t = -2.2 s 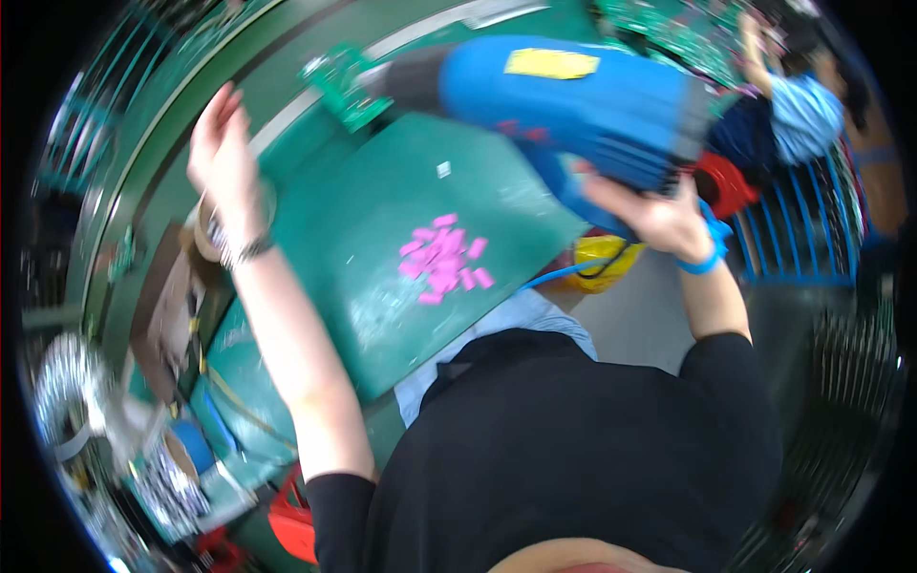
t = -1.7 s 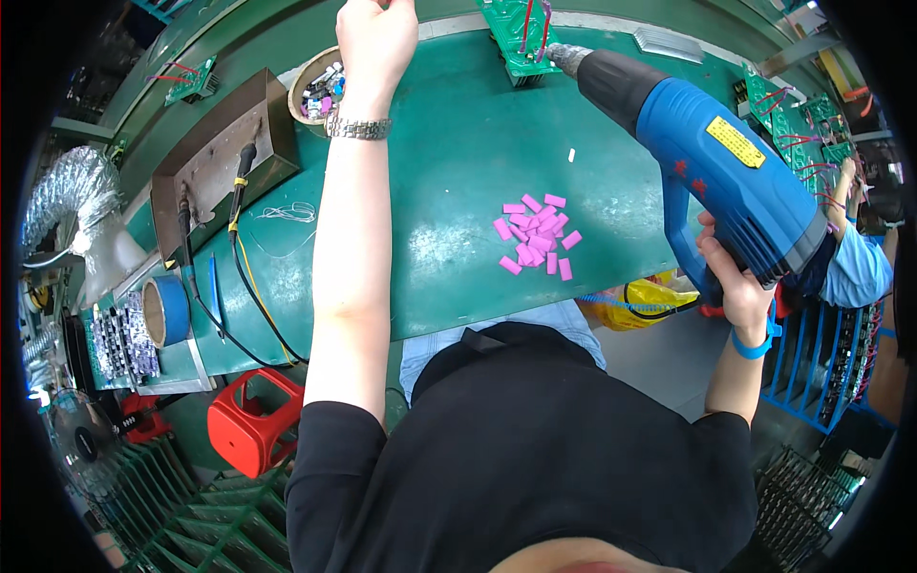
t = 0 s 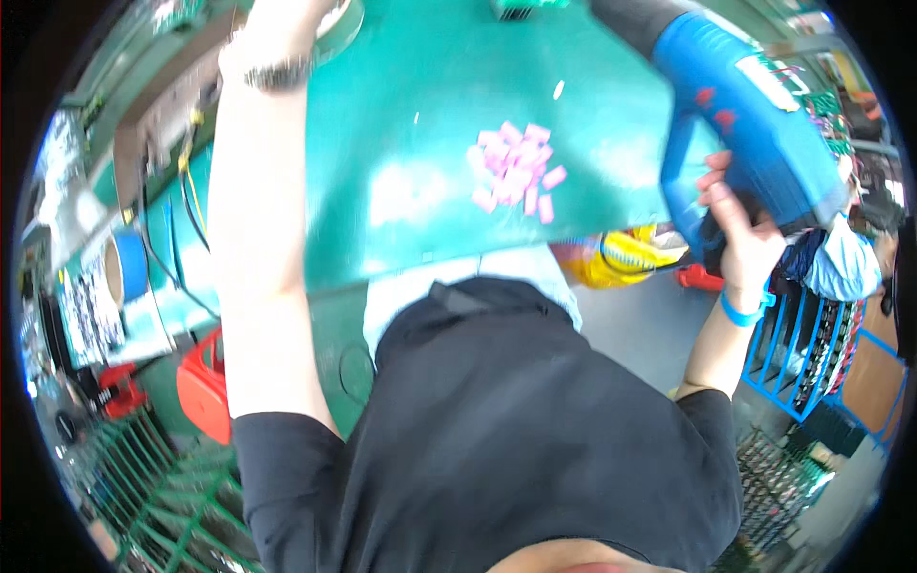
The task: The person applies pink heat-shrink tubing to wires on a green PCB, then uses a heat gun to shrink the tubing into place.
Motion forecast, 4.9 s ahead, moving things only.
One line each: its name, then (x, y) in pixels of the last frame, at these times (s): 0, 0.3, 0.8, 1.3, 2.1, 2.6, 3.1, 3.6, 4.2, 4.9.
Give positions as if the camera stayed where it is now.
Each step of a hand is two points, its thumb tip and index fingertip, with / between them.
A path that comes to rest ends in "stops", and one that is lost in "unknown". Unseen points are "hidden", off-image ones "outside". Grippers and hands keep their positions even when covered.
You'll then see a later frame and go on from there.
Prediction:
blue heat gun: (738, 107) (717, 123) (758, 83) (722, 53) (700, 37) (700, 45) stops
green circuit board with red wires: (527, 6) (527, 6) (527, 6) (527, 6) (527, 6) outside (699, 101) (840, 99) hidden hidden
right hand: (714, 181)/(720, 160) (704, 198)/(710, 174) (746, 126)/(741, 111) (719, 61)/(703, 59) (662, 41)/(688, 78) outside (797, 45)/(777, 40) unknown

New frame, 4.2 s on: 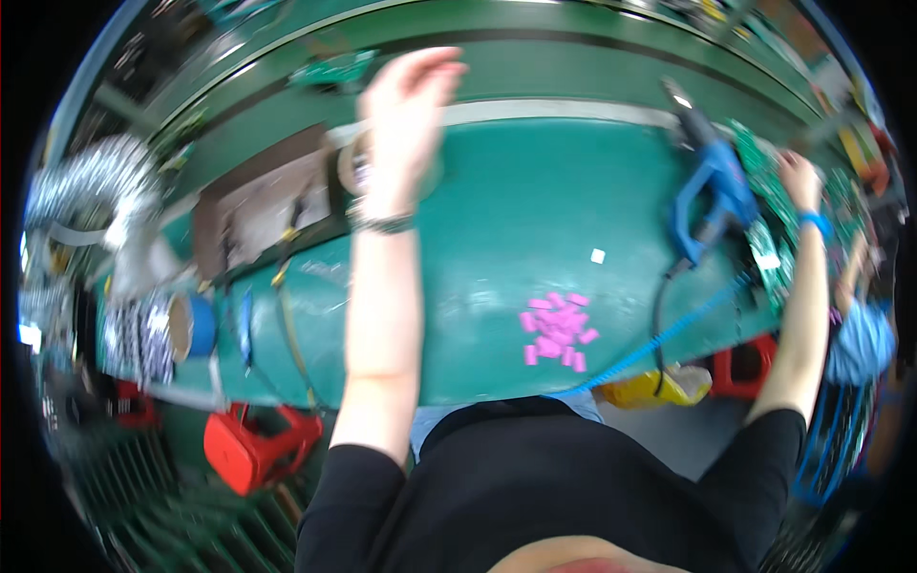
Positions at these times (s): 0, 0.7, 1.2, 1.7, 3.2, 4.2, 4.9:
green circuit board with red wires: (335, 69) (328, 76) (386, 45) (519, 143) (495, 156) (500, 160) (540, 201)
green circuit board with red wires: (768, 261) (768, 261) (768, 261) (765, 253) (789, 225) (799, 228) hidden
left hand: (451, 70)/(451, 57) (324, 72)/(333, 67) (375, 51)/(377, 53) (490, 158)/(485, 138) (470, 179)/(463, 157) (475, 189)/(463, 161) (525, 229)/(509, 199)
right hand: (778, 156)/(782, 153) (773, 277)/(776, 265) (742, 299)/(740, 305) (765, 272)/(754, 263) (796, 250)/(793, 247) (804, 249)/(813, 270) (746, 253)/(745, 234)

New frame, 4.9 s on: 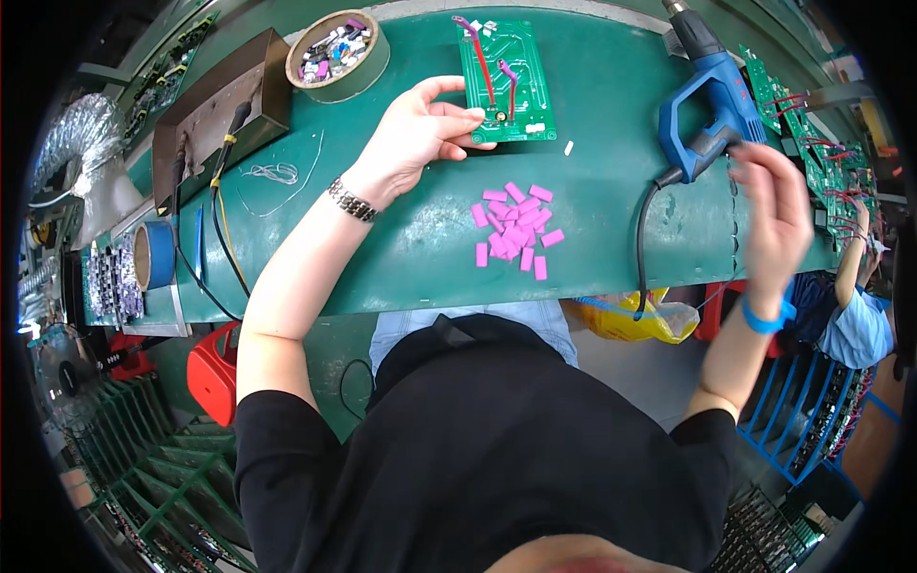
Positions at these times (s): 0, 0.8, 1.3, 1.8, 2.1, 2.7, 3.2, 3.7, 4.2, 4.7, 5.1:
pink heat-shrink tube: hidden (500, 199) outside (462, 0) (466, 10) (483, 8) (480, 4) (474, 6) (468, 9) (462, 11) (454, 6)
pink heat-shrink tube: hidden (550, 197) (520, 40) (519, 55) (516, 71) (529, 78) (523, 115) hidden hidden hidden hidden
left hand: (486, 110)/(472, 81) (494, 196)/(497, 181) outside outside (450, 0)/outside (469, 18)/outside (464, 13)/outside (458, 11)/outside (471, 14)/outside (453, 9)/outside (446, 9)/outside
right hand: (760, 172)/(758, 150) (555, 193)/(557, 180) (534, 40)/(512, 21) (527, 48)/(496, 37) (525, 62)/(496, 59) (532, 89)/(520, 66) (530, 119)/(536, 110) (500, 65)/(509, 30) (525, 32)/(520, 17) (490, 35)/(491, 36) (487, 37)/(485, 39)

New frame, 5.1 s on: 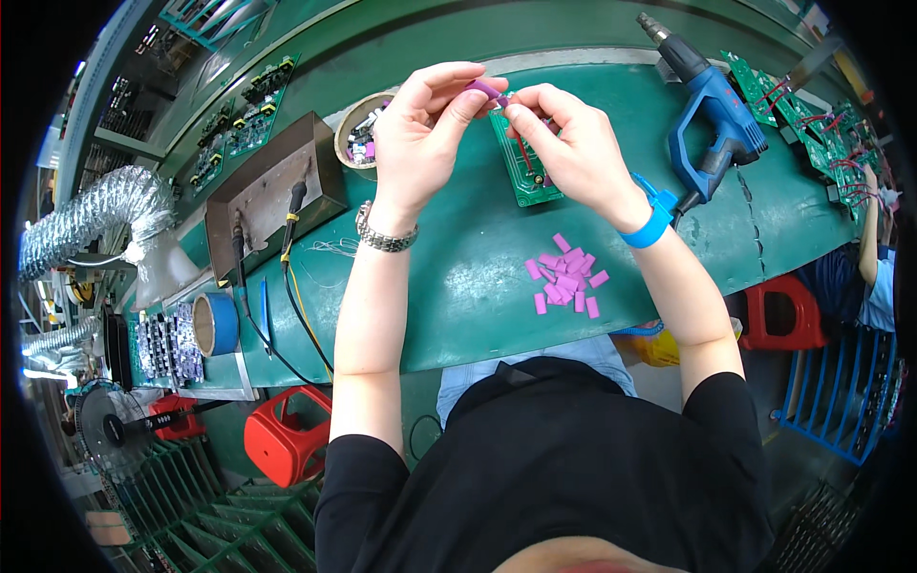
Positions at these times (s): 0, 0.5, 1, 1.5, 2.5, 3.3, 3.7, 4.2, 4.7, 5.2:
blue heat gun: (721, 115) (721, 115) (721, 115) (721, 115) (721, 115) (721, 115) (721, 115) (715, 106) (744, 88) (754, 147)
green circuit board with red wires: (530, 163) (530, 163) (530, 163) (530, 163) (530, 163) (530, 163) (530, 163) (538, 145) (536, 84) (539, 78)
pink heat-shrink tube: (484, 90) (489, 87) (494, 98) (507, 118) hidden (528, 164) (524, 166) (535, 91) stops
pink heat-shrink tube: hidden hidden hidden hidden hidden (548, 174) (551, 100) stops
left hand: (479, 94)/(480, 70) (480, 93)/(485, 71) (468, 96)/(480, 76) (496, 123)/(495, 105) (521, 163)/(523, 140) (524, 164)/(524, 155) (514, 166)/(512, 155) (514, 151)/(511, 153) (518, 88)/(514, 85) (472, 66)/(467, 52)
right hand: (514, 113)/(512, 114) (508, 107)/(509, 108) (498, 114)/(504, 118) (537, 163)/(545, 144) (568, 174)/(565, 158) (561, 176)/(560, 168) (595, 165)/(593, 149) (718, 134)/(713, 146) (738, 127)/(737, 128) (762, 232)/(765, 212)

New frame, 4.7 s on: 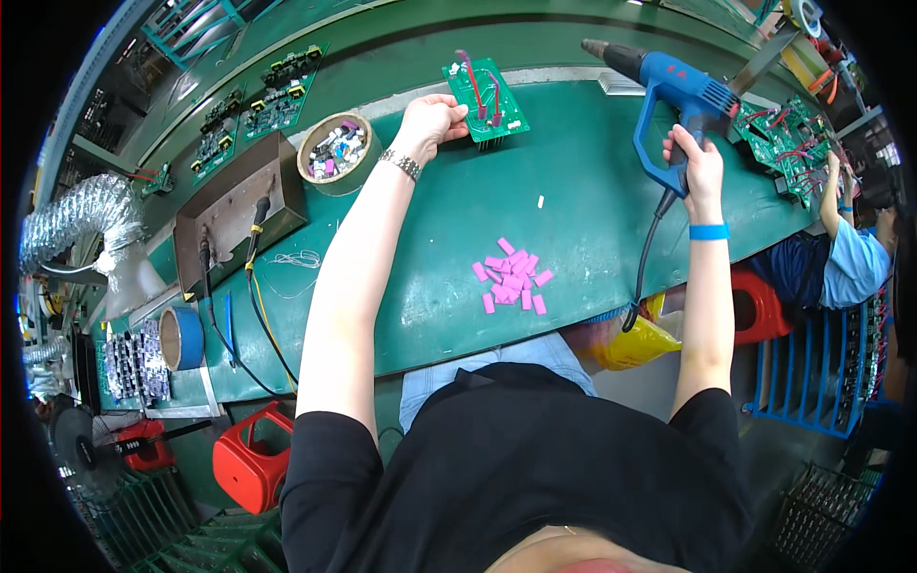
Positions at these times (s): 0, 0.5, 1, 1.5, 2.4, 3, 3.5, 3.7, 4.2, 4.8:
blue heat gun: (685, 93) (686, 141) (661, 150) (654, 152) (650, 173) (650, 178) stops
left hand: (469, 106)/(465, 103) (427, 86)/(423, 72) (423, 82)/(422, 64) (409, 76)/(408, 58) unknown
right hand: (679, 129)/(679, 132) (702, 219)/(705, 201) (686, 234)/(687, 219) (679, 239)/(680, 221) (664, 264)/(667, 241) (664, 271)/(665, 248) stops

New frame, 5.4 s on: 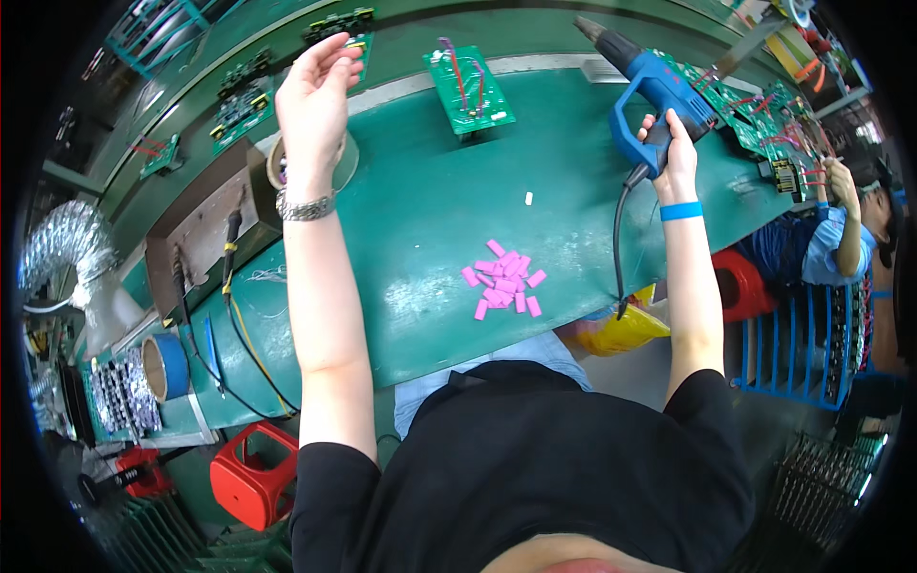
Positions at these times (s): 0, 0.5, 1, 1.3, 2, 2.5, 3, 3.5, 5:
blue heat gun: (662, 93) (651, 108) stops
green circuit board with red wires: (468, 90) (468, 90) (487, 83) (703, 230) (760, 163) (753, 167) hidden hidden hidden
green circuit board with red wires: (788, 176) (788, 176) (788, 176) (788, 176) (788, 176) (788, 176) (747, 184) (517, 106) (468, 150)
left hand: (344, 59)/(346, 37) (355, 59)/(354, 44) (300, 60)/(300, 47) (306, 56)/(308, 42) (341, 63)/(343, 48) (348, 62)/(353, 47) (363, 54)/(363, 39) (359, 72)/(354, 61) unknown
right hand: (670, 112)/(654, 114) (582, 104)/(592, 94) (505, 40)/(503, 35) (775, 145)/(763, 140) (785, 154)/(783, 156) (780, 183)/(787, 170) (784, 190)/(783, 186) (581, 75)/(581, 60) (538, 262)/(529, 247)

